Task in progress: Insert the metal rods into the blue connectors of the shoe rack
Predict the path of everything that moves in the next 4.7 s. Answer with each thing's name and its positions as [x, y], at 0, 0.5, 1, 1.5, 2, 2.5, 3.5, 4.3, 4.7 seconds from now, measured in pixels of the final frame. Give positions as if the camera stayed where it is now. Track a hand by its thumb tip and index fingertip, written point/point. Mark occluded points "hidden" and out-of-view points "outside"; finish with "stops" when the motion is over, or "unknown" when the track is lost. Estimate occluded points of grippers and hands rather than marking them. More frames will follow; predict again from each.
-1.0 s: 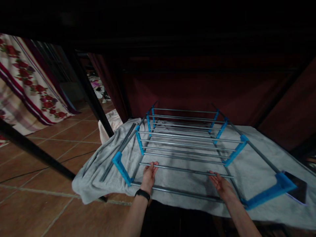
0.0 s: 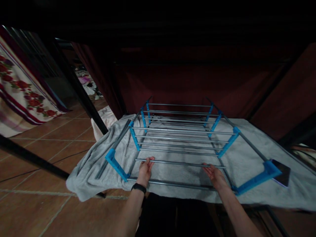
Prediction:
left hand: [150, 160]/[149, 159] [150, 159]/[149, 159] [150, 160]/[149, 159] [151, 160]/[150, 158] [152, 160]/[149, 160] [150, 160]/[150, 158] [152, 159]/[150, 158] [145, 157]/[146, 156] [144, 154]/[144, 153]

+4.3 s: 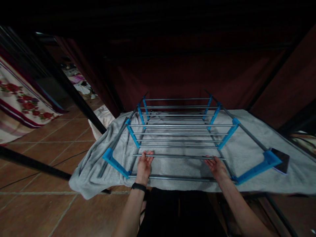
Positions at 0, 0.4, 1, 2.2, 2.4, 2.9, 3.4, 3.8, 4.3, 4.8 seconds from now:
silver metal rod: [178, 157] [176, 155] [174, 153] [165, 152] [162, 152] [156, 151] [154, 149] [150, 144] [150, 136] [154, 131]
left hand: [145, 154]/[146, 153] [143, 151]/[143, 150] [134, 144]/[139, 142] [158, 149]/[151, 141] [160, 150]/[153, 142] [166, 154]/[159, 145] [173, 159]/[165, 149] [180, 164]/[171, 153] [184, 170]/[179, 160] [181, 172]/[177, 163]
right hand: [213, 158]/[213, 157] [212, 158]/[214, 157] [216, 161]/[221, 160] [212, 168]/[215, 166] [210, 168]/[213, 168] [206, 172]/[207, 173] [202, 174]/[201, 180] [197, 175]/[194, 183] [191, 178]/[188, 185] [194, 172]/[191, 173]

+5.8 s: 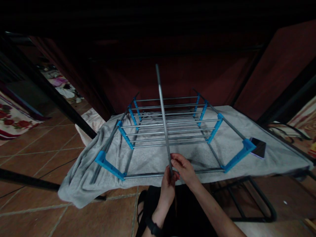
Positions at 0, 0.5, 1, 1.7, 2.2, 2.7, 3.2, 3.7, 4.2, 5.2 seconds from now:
silver metal rod: [165, 130] [162, 132] [156, 158] [145, 159] [154, 162] [160, 166] [165, 168] [169, 168] [171, 168] [172, 170]
left hand: [176, 174]/[174, 166] [174, 170]/[169, 159] [162, 156]/[160, 153] [154, 156]/[150, 158] [155, 159]/[153, 161] [150, 163]/[150, 165] [155, 165]/[154, 170] [159, 165]/[157, 172] [162, 166]/[160, 172] [163, 167]/[162, 172]
right hand: [171, 160]/[170, 157] [177, 162]/[172, 157] [181, 170]/[174, 166] [204, 164]/[206, 160] [208, 159]/[207, 161] [213, 159]/[213, 163] [216, 162]/[218, 165] [219, 163]/[221, 167] [221, 164]/[224, 167] [204, 168]/[204, 167]

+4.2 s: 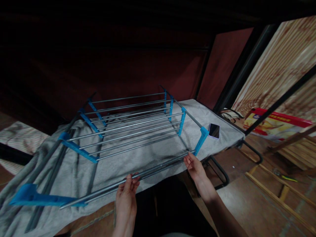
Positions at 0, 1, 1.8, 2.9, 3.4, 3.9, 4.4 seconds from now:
left hand: [132, 174]/[130, 182] [130, 176]/[132, 181] [73, 206]/[64, 214] [73, 192]/[70, 191] [80, 193]/[75, 191] [92, 195]/[89, 196] [90, 195]/[87, 197]
right hand: [188, 154]/[191, 156] [175, 162]/[175, 161] [177, 162]/[176, 162] unknown

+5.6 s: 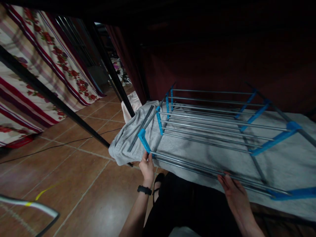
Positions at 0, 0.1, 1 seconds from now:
silver metal rod: [202, 168] [201, 168] [209, 168]
right hand: [227, 178]/[229, 179] [227, 178]/[229, 179] [287, 200]/[294, 193]

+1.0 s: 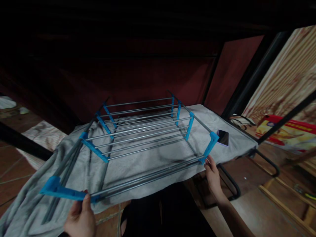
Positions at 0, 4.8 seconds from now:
silver metal rod: [159, 173] [157, 165]
left hand: [91, 194]/[88, 193] [57, 208]/[63, 204]
right hand: [205, 164]/[207, 156] [188, 177]/[188, 174]

